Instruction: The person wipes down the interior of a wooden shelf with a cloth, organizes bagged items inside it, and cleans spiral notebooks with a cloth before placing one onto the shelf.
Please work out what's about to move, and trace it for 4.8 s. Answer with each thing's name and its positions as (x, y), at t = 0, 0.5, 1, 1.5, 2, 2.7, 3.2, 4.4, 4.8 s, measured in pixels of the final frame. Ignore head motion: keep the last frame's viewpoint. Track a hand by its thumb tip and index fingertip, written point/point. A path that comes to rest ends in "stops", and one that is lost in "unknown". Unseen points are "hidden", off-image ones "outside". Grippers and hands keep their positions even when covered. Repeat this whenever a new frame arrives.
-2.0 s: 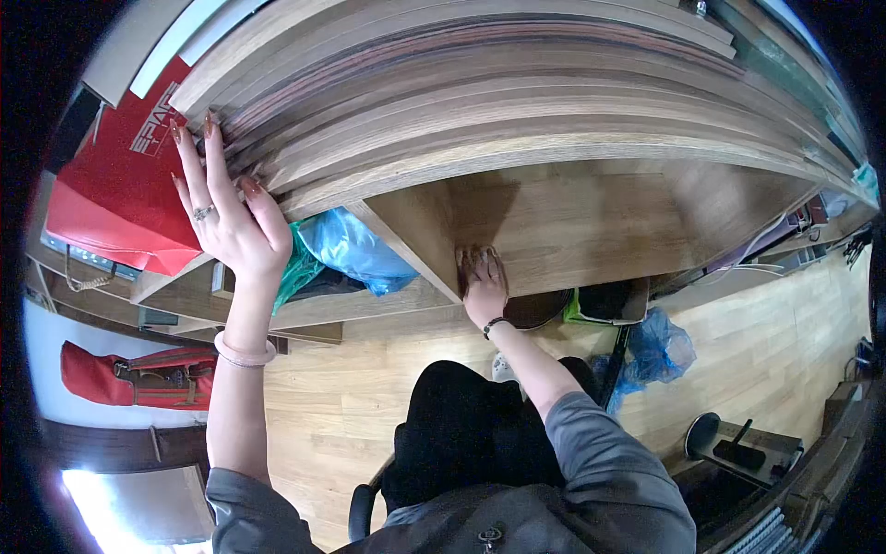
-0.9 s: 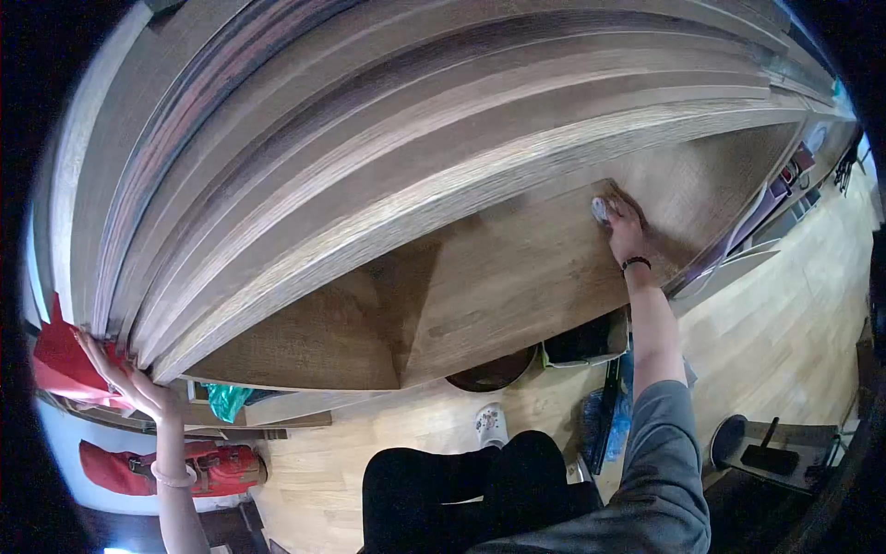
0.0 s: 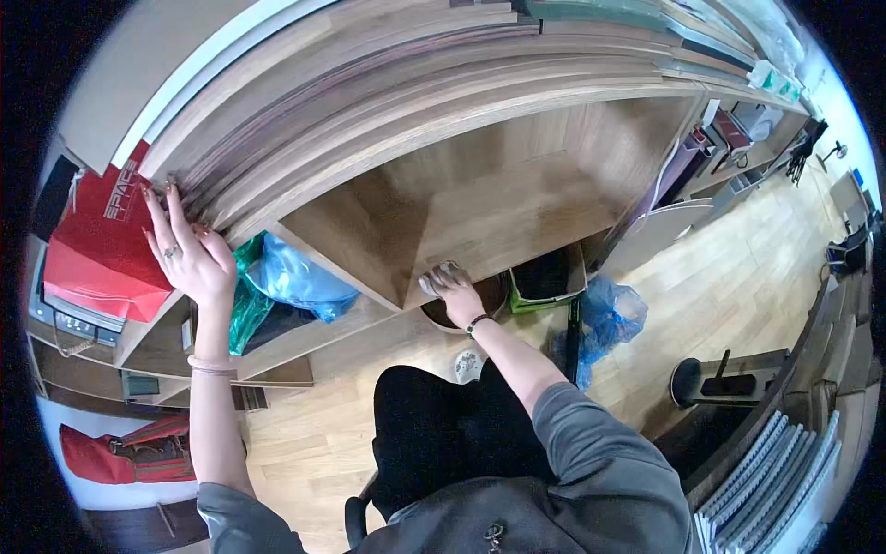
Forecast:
small grey-white cloth: (435, 281) (622, 331) hidden hidden outside outside hidden hidden hidden
left hand: (197, 229)/(169, 186) (182, 238)/(152, 203) unknown
right hand: (452, 292)/(432, 274) (624, 367)/(647, 338) unknown

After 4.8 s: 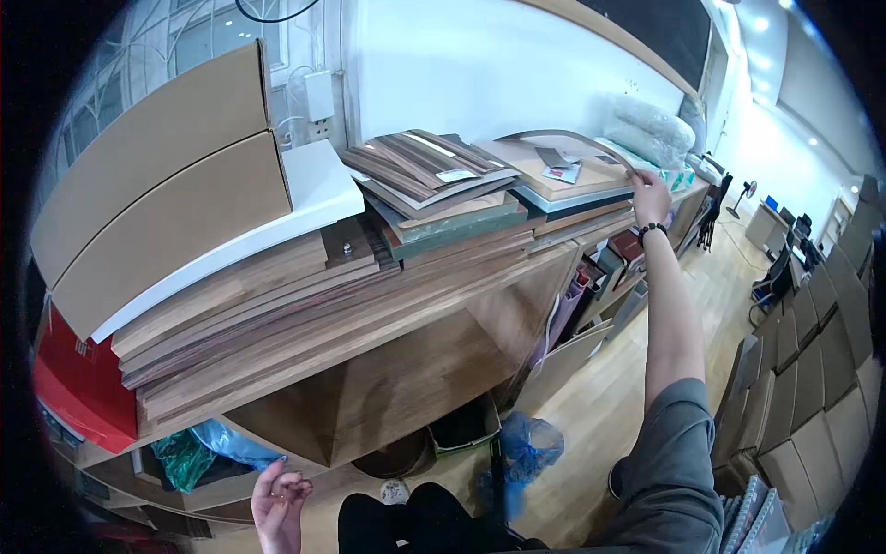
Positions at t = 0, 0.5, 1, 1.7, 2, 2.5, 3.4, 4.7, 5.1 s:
long thin veneer strip: (570, 136) (635, 138) (698, 327) (397, 389) (391, 369) hidden hidden hidden hidden
left hand: (278, 498)/(272, 460) (275, 532)/(271, 488) outside (367, 531)/(349, 512) (364, 514)/(348, 495) (360, 396)/(346, 384) (332, 404)/(318, 389) (366, 406)/(344, 389) unknown
right hand: (636, 173)/(642, 172) (725, 188)/(729, 190) (820, 317)/(817, 321) (463, 358)/(466, 356) (438, 335)/(442, 334) (432, 328)/(439, 325) (430, 327)/(443, 317) (535, 145)/(560, 151) (547, 163)/(569, 165)

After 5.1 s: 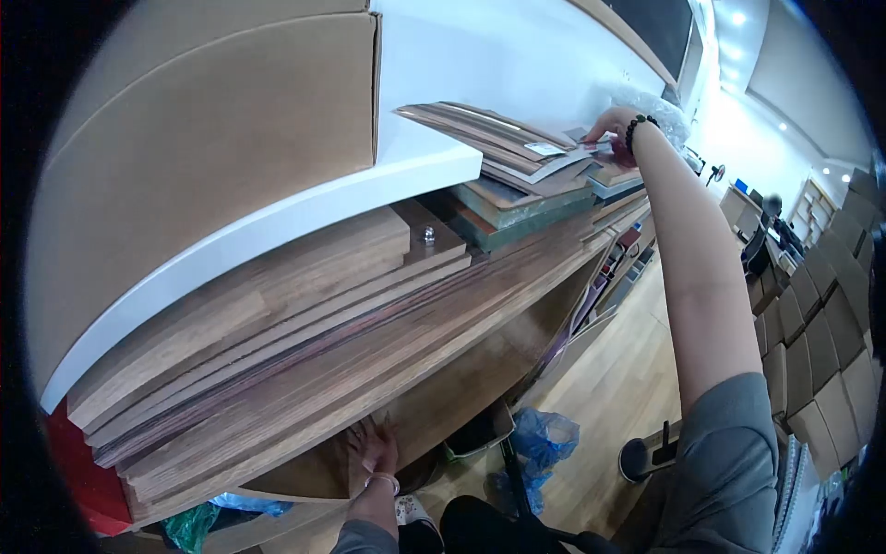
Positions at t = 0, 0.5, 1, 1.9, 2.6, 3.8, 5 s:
small white and red packet: (598, 144) (658, 292) (417, 400) hidden (375, 377) stops
large blue plastic bag of samples: (545, 436) (545, 436) (545, 436) (545, 436) (545, 436) (564, 470) (478, 379)
right hand: (589, 147)/(608, 150) (668, 273)/(659, 262) (423, 381)/(426, 377) (351, 364)/(355, 361) (555, 455)/(562, 441) (592, 444)/(594, 448) (476, 344)/(485, 324)

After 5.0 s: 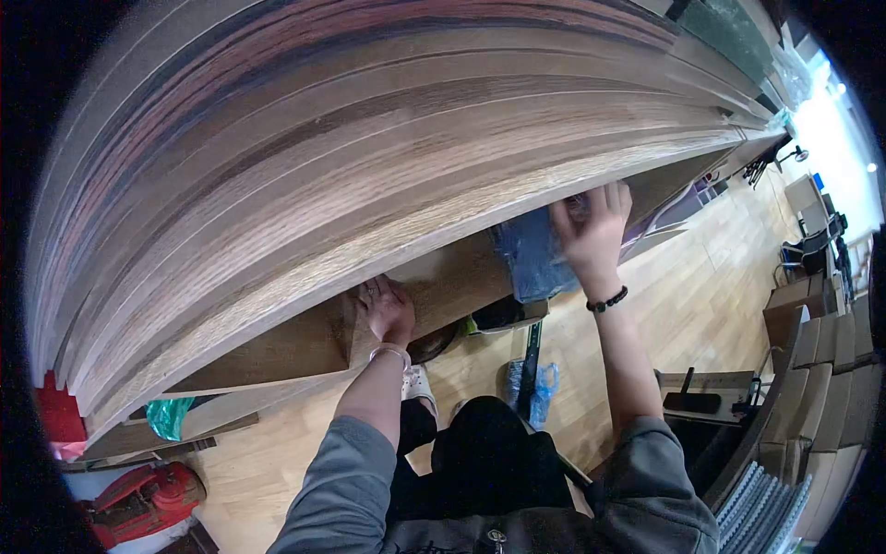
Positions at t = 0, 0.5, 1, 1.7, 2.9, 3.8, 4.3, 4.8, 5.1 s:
large blue plastic bag of samples: (537, 252) (551, 226) (548, 225) (574, 188) (566, 194) stops
small knotted blue plastic bag: (530, 389) (530, 389) (530, 389) (530, 389) (530, 389) (538, 382) (534, 385) (583, 397) (565, 386)
long black drawer slide: (529, 371) (529, 371) (529, 371) (529, 371) (529, 371) (528, 359) (532, 369) (586, 361) (587, 343)
left hand: (397, 291)/(372, 268) (392, 289)/(369, 265) (468, 243)/(438, 212) (580, 128)/(556, 105) (504, 267)/(495, 238) (513, 287)/(517, 254) (516, 288)/(516, 256) (507, 286)/(500, 257) (429, 322)/(423, 298)
right hand: (552, 204)/(569, 180) (519, 275)/(590, 262) (525, 285)/(582, 275) (542, 250)/(590, 233) (588, 290)/(603, 267) (523, 370)/(549, 366) (531, 379)/(540, 379) (581, 363)/(587, 366) (598, 322)/(610, 335)

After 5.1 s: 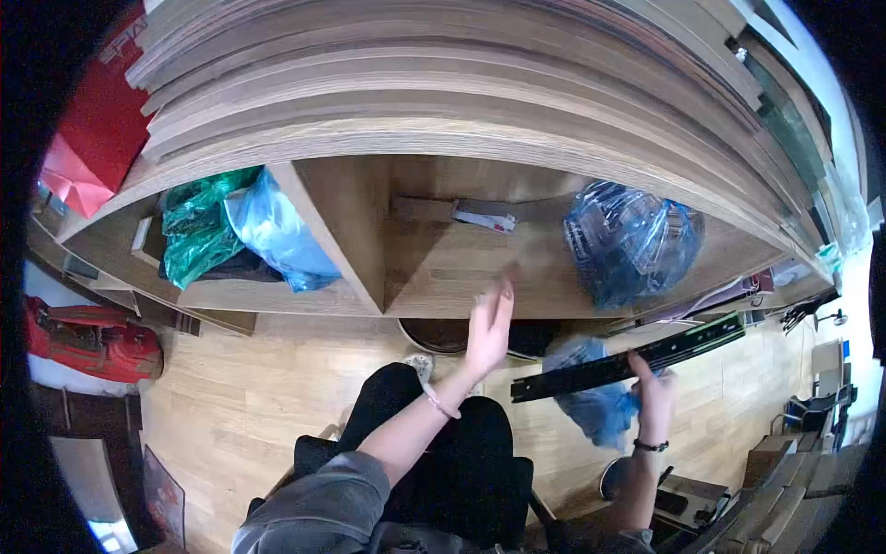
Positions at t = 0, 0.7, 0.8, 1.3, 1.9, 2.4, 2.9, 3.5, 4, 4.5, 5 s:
large blue plastic bag of samples: (631, 244) (631, 244) (631, 244) (631, 244) (631, 244) (645, 270) (644, 284) (645, 291) (641, 277) (631, 270) (643, 263)
small knotted blue plastic bag: (595, 395) (482, 272) (478, 273) (475, 278) (481, 283) (502, 270) (498, 292) (494, 297) (502, 281) (508, 272) (520, 258)
left hand: (506, 293)/(506, 275) (416, 244)/(426, 229) (421, 243)/(426, 231) (414, 238)/(423, 230) (433, 241)/(438, 234) (468, 277)/(463, 259) (467, 272)/(467, 256) (468, 276)/(467, 261) (468, 278)/(467, 261) (470, 272)/(465, 256) (513, 251)/(515, 225)
right hand: (634, 357)/(640, 373) (538, 189)/(536, 200) (531, 187)/(530, 193) (515, 187)/(521, 184) (525, 209)/(534, 200) (605, 228)/(608, 217) (584, 228)/(590, 216) (581, 239)/(587, 230) (585, 221)/(590, 213) (668, 229)/(690, 217) (696, 252)/(703, 250)

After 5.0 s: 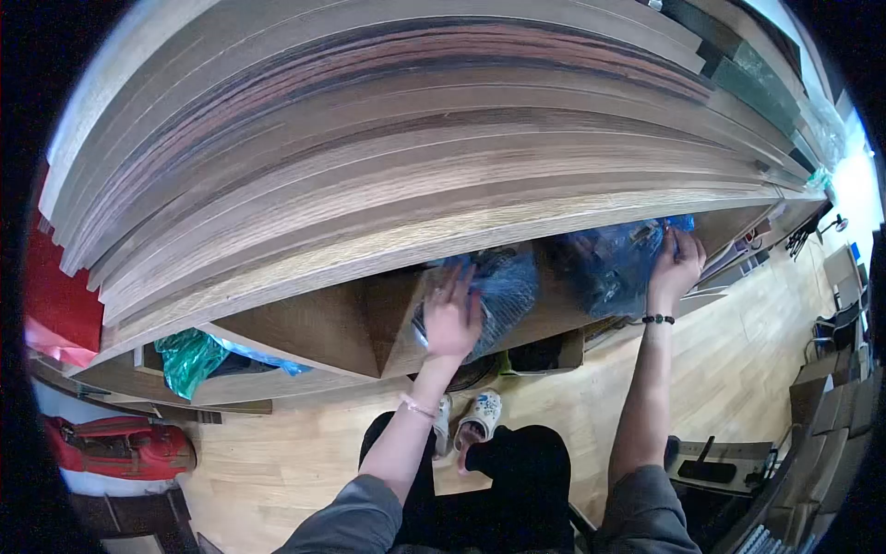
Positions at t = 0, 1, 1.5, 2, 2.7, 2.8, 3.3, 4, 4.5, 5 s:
large blue plastic bag of samples: (619, 263) (632, 270) (629, 259) (616, 254) (583, 269) stops
small knotted blue plastic bag: (487, 295) (496, 304) (496, 304) (496, 304) (471, 309) (470, 309) (473, 304) (556, 260) (546, 264) (541, 277)
long black drawer slide: hidden (545, 241) (516, 239) (460, 245) (435, 253) (435, 253) (435, 253) hidden hidden hidden
left hand: (476, 293)/(471, 266) (524, 251)/(516, 227) (526, 253)/(516, 231) (527, 252)/(524, 225) (469, 352)/(407, 322) (466, 350)/(403, 322) (452, 338)/(388, 314) (462, 329)/(438, 302) (457, 331)/(446, 311) (468, 335)/(458, 318)
right hand: (674, 233)/(682, 228) (668, 277)/(678, 263) (610, 298)/(653, 278) (607, 289)/(641, 261) (463, 311)/(472, 281) (462, 308)/(470, 283) (471, 301)/(485, 286) (521, 270)/(531, 249) (527, 285)/(565, 244) (528, 302)/(561, 261)

